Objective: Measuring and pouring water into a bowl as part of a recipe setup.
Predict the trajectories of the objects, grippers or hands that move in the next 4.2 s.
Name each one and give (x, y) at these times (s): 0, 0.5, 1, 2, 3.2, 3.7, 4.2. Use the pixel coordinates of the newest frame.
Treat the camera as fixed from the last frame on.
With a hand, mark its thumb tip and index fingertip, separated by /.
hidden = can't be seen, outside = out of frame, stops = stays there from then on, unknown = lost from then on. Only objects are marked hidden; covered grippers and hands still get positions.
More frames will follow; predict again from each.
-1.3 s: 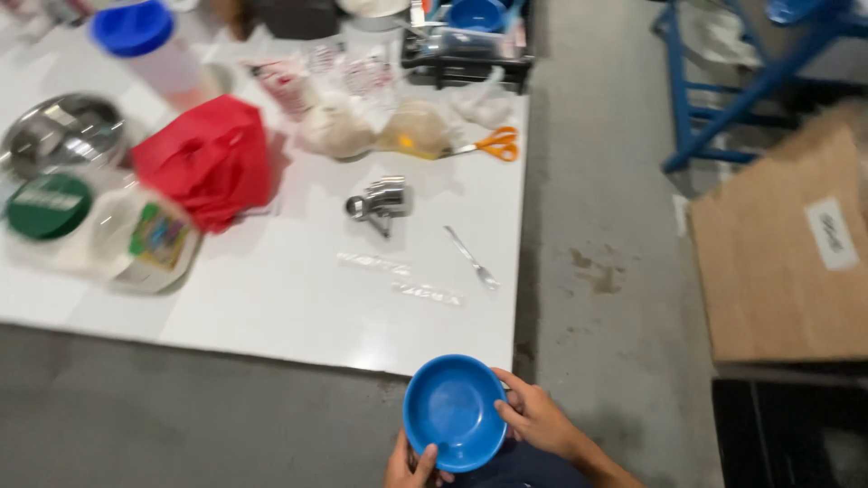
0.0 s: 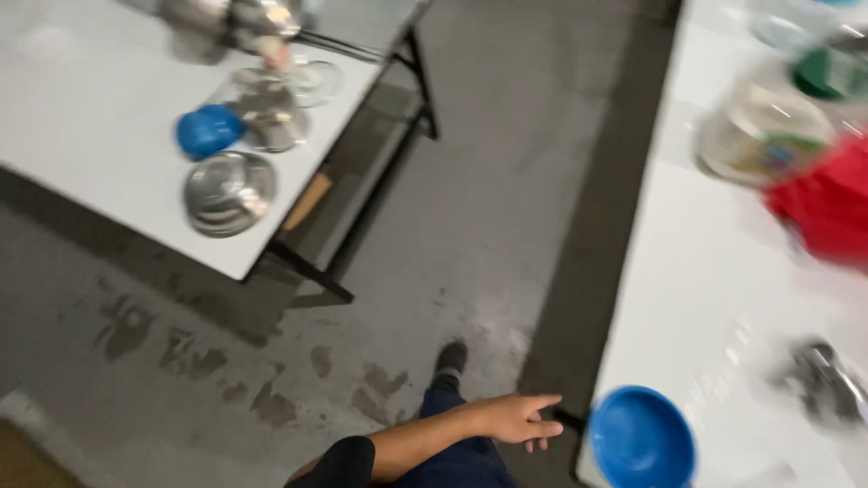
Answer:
metal measuring spoon set: hidden (266, 82) (266, 82) (266, 82) (271, 43) hidden hidden
left hand: (558, 429)/(557, 397) (430, 280)/(431, 276) (494, 143)/(519, 162) (470, 22)/(463, 38) (490, 188)/(497, 193) (519, 140)/(520, 137) (529, 147)/(527, 138)

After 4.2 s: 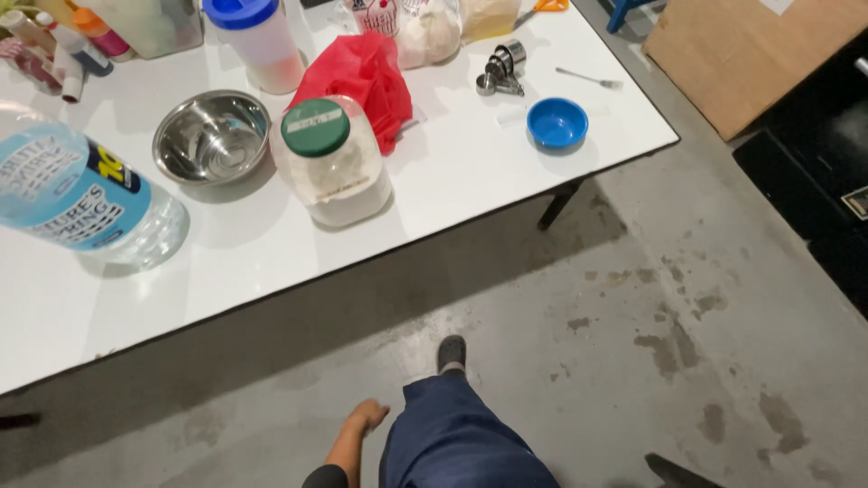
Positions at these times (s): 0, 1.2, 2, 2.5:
metal measuring spoon set: hidden (498, 135) (480, 133) (477, 151)
left hand: (395, 403)/(381, 417) (489, 134)/(487, 132) (485, 172)/(471, 164) (452, 160)/(444, 155)

